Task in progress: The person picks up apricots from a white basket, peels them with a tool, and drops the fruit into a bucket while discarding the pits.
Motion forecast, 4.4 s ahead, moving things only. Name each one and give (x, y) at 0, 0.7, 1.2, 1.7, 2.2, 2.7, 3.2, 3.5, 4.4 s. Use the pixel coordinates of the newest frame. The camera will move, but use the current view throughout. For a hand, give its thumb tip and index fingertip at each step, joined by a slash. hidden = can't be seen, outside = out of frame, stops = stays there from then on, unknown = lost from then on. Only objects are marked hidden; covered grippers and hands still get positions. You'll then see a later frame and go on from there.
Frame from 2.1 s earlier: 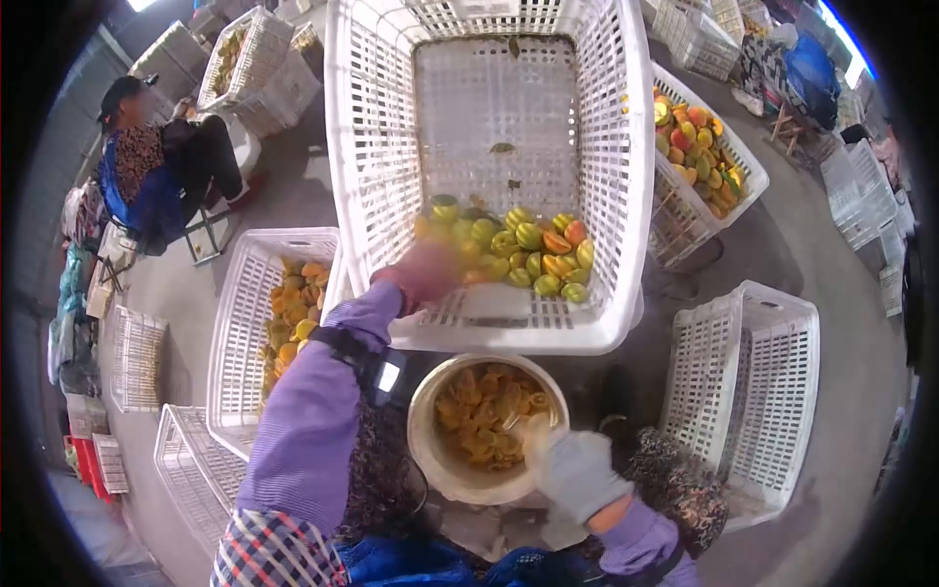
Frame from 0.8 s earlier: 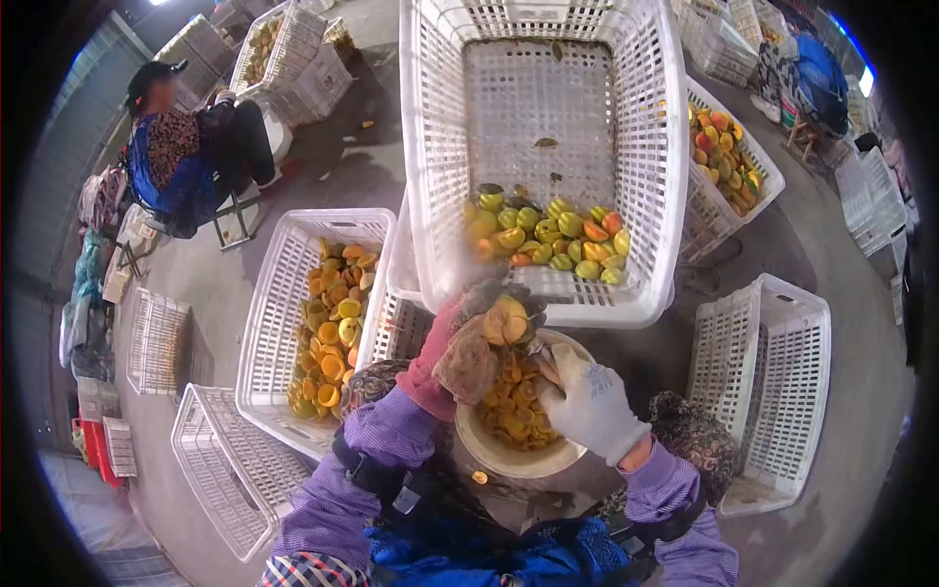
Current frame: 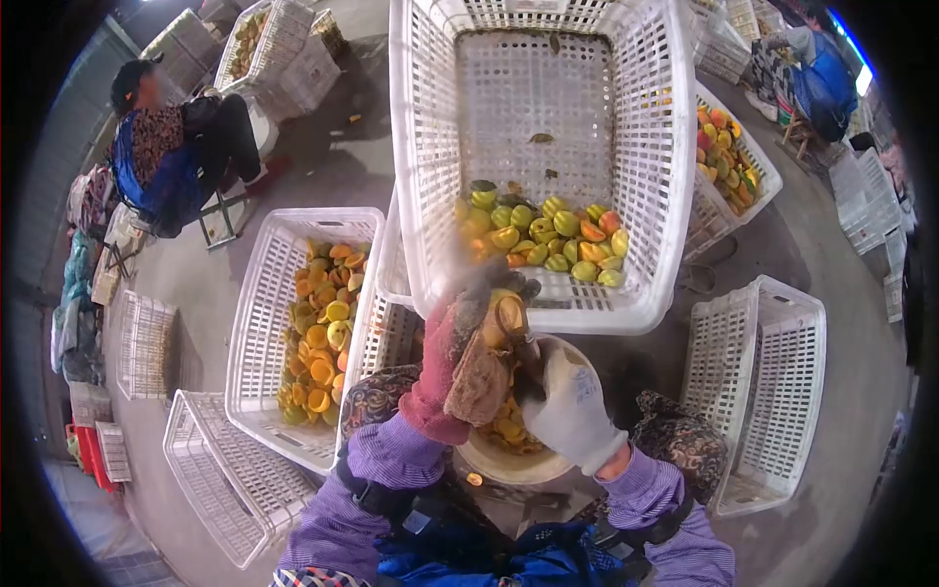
metal loop pitting tool with wooden handle: (525, 352) (534, 370) (531, 389) (556, 427) (576, 427) (649, 334) (577, 380) (573, 373) (553, 376)
yellow-orange apricot half: (505, 314) (510, 340) (535, 357) (340, 342) hidden hidden hidden hidden hidden
yellow-green apricot half: hidden hidden hidden hidden hidden (587, 295) (544, 345) (543, 342) (530, 345)
left hand: (503, 305)/(509, 275) (485, 293)/(528, 307) (516, 301)/(551, 333) (325, 312)/(341, 306) (533, 237)/(512, 225) (578, 317)/(594, 273) (556, 351)/(543, 295) (546, 332)/(544, 301) (499, 304)/(539, 311)
right hand: (526, 384)/(531, 351) (533, 393)/(539, 355) (523, 437)/(522, 436) (558, 439)/(561, 428) (588, 443)/(589, 415) (639, 370)/(652, 359) (588, 407)/(593, 374) (574, 397)/(583, 365) (552, 404)/(561, 367)

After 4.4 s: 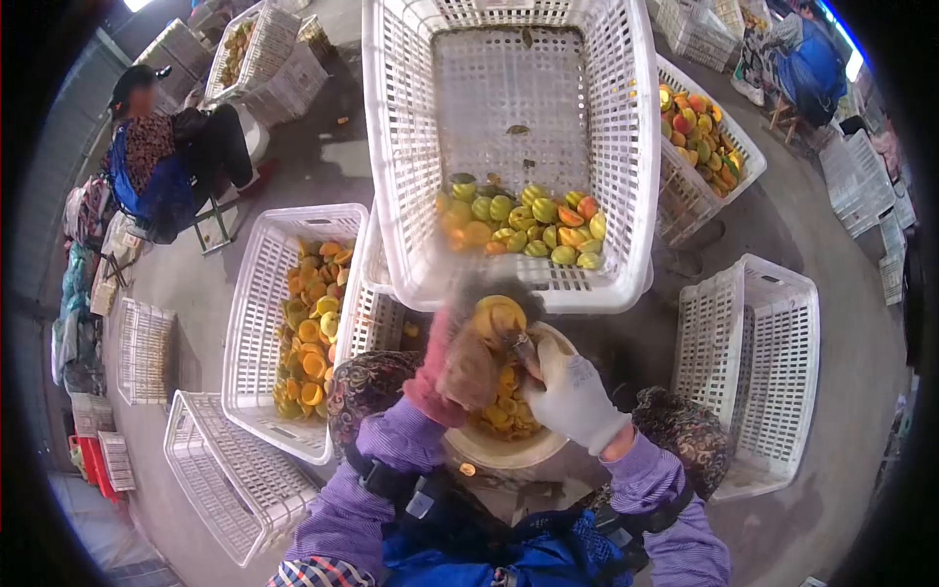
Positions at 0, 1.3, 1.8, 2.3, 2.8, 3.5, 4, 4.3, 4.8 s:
metal loop pitting tool with wooden handle: (525, 352) (527, 355) (526, 362) (522, 362) (514, 367) (537, 407) (555, 401) (563, 390) (553, 323)
yellow-green apricot half: (499, 320) (502, 334) (512, 335) (511, 333) (512, 321) hidden hidden hidden hidden
left hand: (467, 281)/(507, 287) (507, 298)/(520, 315) (522, 334)/(537, 318) (537, 345)/(529, 321) (508, 301)/(511, 283) (484, 236)/(482, 225) (494, 231)/(490, 222) (474, 236)/(483, 226) (510, 281)/(512, 230)
right hand: (526, 380)/(533, 343) (522, 395)/(527, 374) (521, 398)/(534, 400) (515, 395)/(525, 405) (505, 410)/(517, 424) (551, 419)/(552, 393) (588, 417)/(577, 387) (588, 413)/(582, 382) (550, 349)/(566, 314)

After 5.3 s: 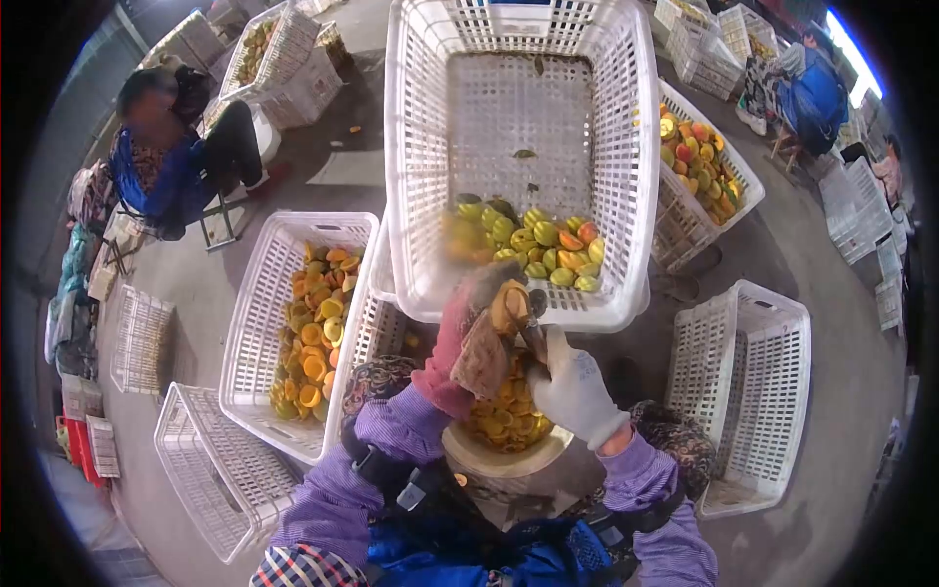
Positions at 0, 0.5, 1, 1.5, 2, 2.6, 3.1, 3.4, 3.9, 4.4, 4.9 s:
metal loop pitting tool with wooden handle: (534, 340) (519, 355) (520, 343) (527, 337) (518, 367) (535, 413) (539, 418) (553, 403) (548, 364) (541, 380) (587, 381)
yellow-orange apricot half: (511, 307) (496, 313) (501, 302) (504, 305) (509, 327) (365, 315) hidden hidden hidden hidden hidden
orange apricot half: hidden hidden hidden hidden hidden hidden hidden hidden (527, 318) (328, 308) hidden
left hand: (517, 312)/(511, 273) (499, 306)/(498, 281) (505, 303)/(501, 277) (494, 284)/(508, 273) (503, 289)/(525, 306) (364, 302)/(369, 288) (480, 246)/(473, 246) (484, 249)/(475, 248) (517, 341)/(533, 290) (330, 324)/(337, 288) (573, 243)/(570, 236)
right hand: (528, 369)/(541, 340) (516, 373)/(516, 346) (512, 365)/(510, 338) (518, 373)/(517, 345) (505, 382)/(514, 381) (541, 427)/(547, 417) (551, 438)/(558, 417) (571, 426)/(575, 397) (549, 392)/(562, 364) (551, 406)/(559, 380) (594, 407)/(604, 375)

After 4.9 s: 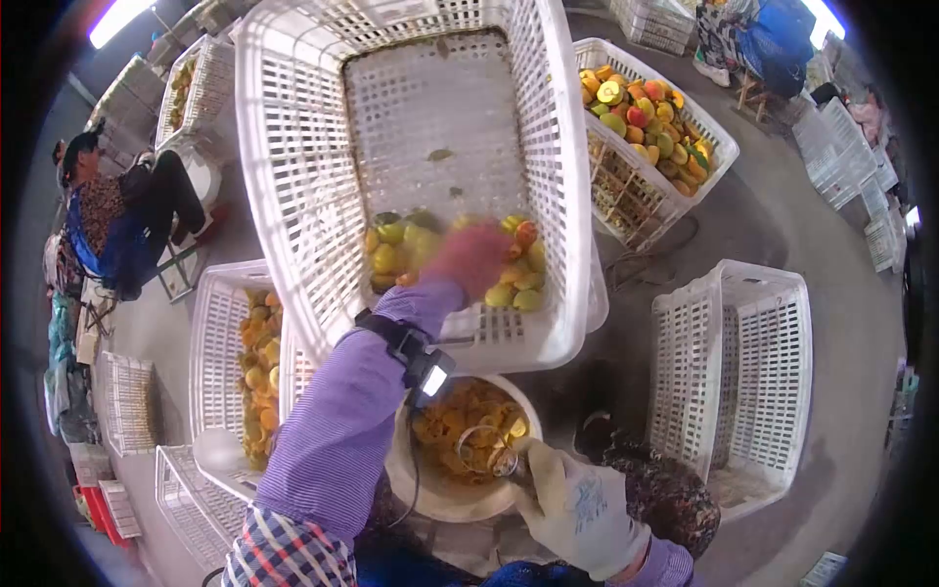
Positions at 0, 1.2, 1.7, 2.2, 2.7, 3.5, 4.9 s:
metal loop pitting tool with wooden handle: (503, 459) (432, 416) (420, 423) (396, 451) (423, 458) (491, 471) (452, 413)
orange-red apricot half: hidden (384, 381) (371, 404) (362, 414) (387, 426) hidden hidden
left hand: (503, 255)/(500, 246) (415, 400)/(386, 335) (357, 377)/(406, 372) (341, 381)/(378, 374) (376, 404)/(408, 411) (223, 377)/(222, 361) (364, 384)/(404, 334)
right hand: (516, 488)/(524, 453) (444, 449)/(453, 419) (424, 457)/(426, 422) (393, 488)/(394, 455) (412, 496)/(405, 467) (491, 486)/(498, 472) (456, 449)/(470, 424)

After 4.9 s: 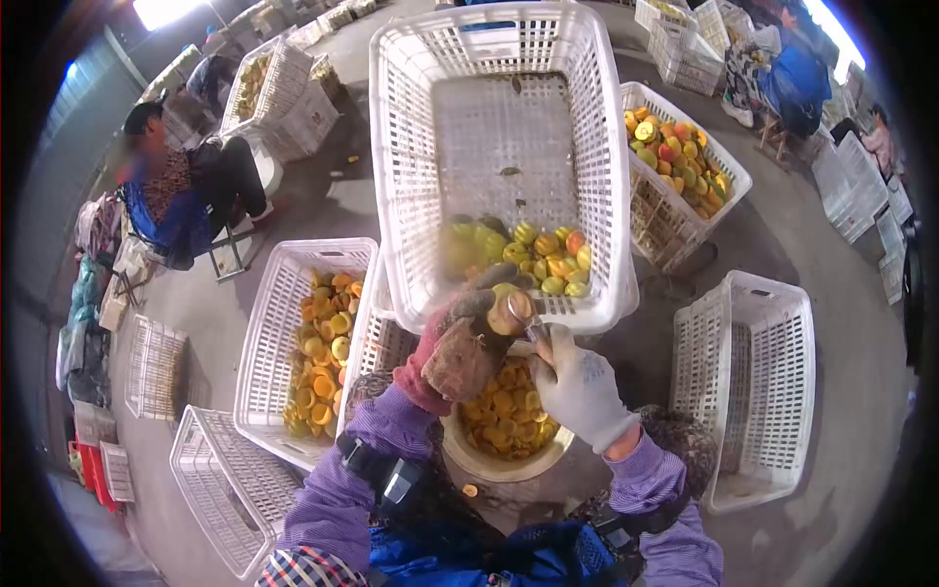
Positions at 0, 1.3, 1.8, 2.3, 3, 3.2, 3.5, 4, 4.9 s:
metal loop pitting tool with wooden handle: (537, 333) (520, 346) (501, 359) (526, 385) (533, 425) (549, 419) (559, 376) (525, 331) (505, 337)
green-yellow apricot half: (508, 310) (500, 307) (487, 321) hidden hidden hidden hidden hidden hidden
green-yellow apricot half: hidden hidden hidden hidden hidden hidden hidden (507, 328) (483, 308)
left hand: (486, 295)/(510, 271) (476, 285)/(494, 271) (466, 290)/(493, 303) (507, 311)/(519, 300) (500, 246)/(502, 226) (502, 246)/(500, 226) (498, 256)/(494, 232) (496, 319)/(514, 291) (476, 300)/(491, 280)
right hand: (536, 363)/(549, 341) (517, 371)/(522, 345) (486, 386)/(494, 387) (524, 411)/(506, 366) (555, 447)/(554, 434) (558, 431)/(561, 423) (572, 394)/(578, 381) (521, 358)/(532, 347) (508, 365)/(518, 344)

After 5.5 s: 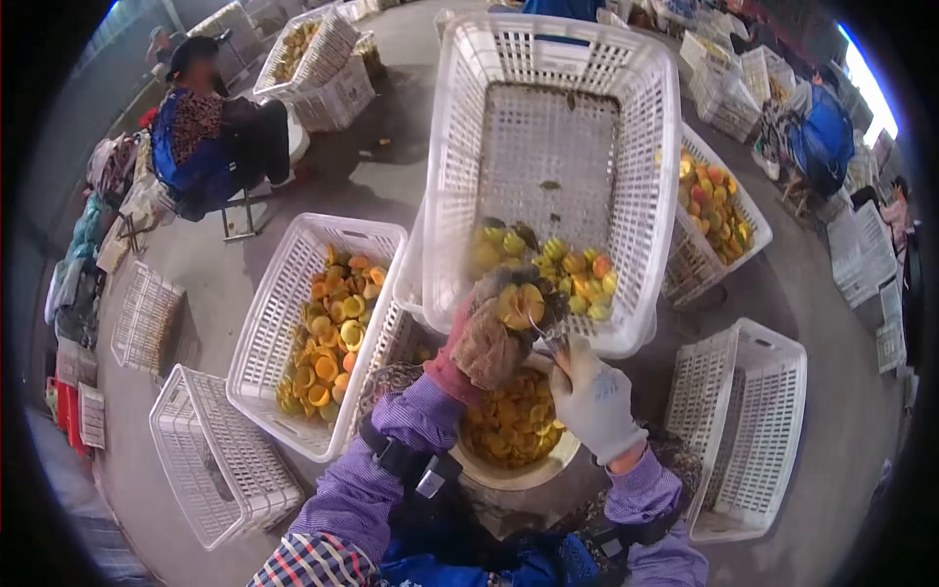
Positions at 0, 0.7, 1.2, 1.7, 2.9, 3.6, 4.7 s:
metal loop pitting tool with wooden handle: (553, 346) (544, 346) (549, 371) (541, 359) (539, 406) (555, 419) (550, 372)
green-yellow apricot half: (519, 305) (527, 312) (517, 338) (537, 318) (506, 312) hidden hidden
left hand: (538, 315)/(540, 281) (539, 317)/(535, 285) (502, 327)/(529, 304) (537, 315)/(543, 290) (515, 313)/(521, 295) (546, 280)/(536, 278) (534, 293)/(554, 298)
right hand: (557, 368)/(568, 343) (538, 380)/(556, 347) (545, 381)/(558, 370) (528, 388)/(536, 356) (537, 432)/(527, 402) (574, 434)/(574, 411) (547, 388)/(559, 359)

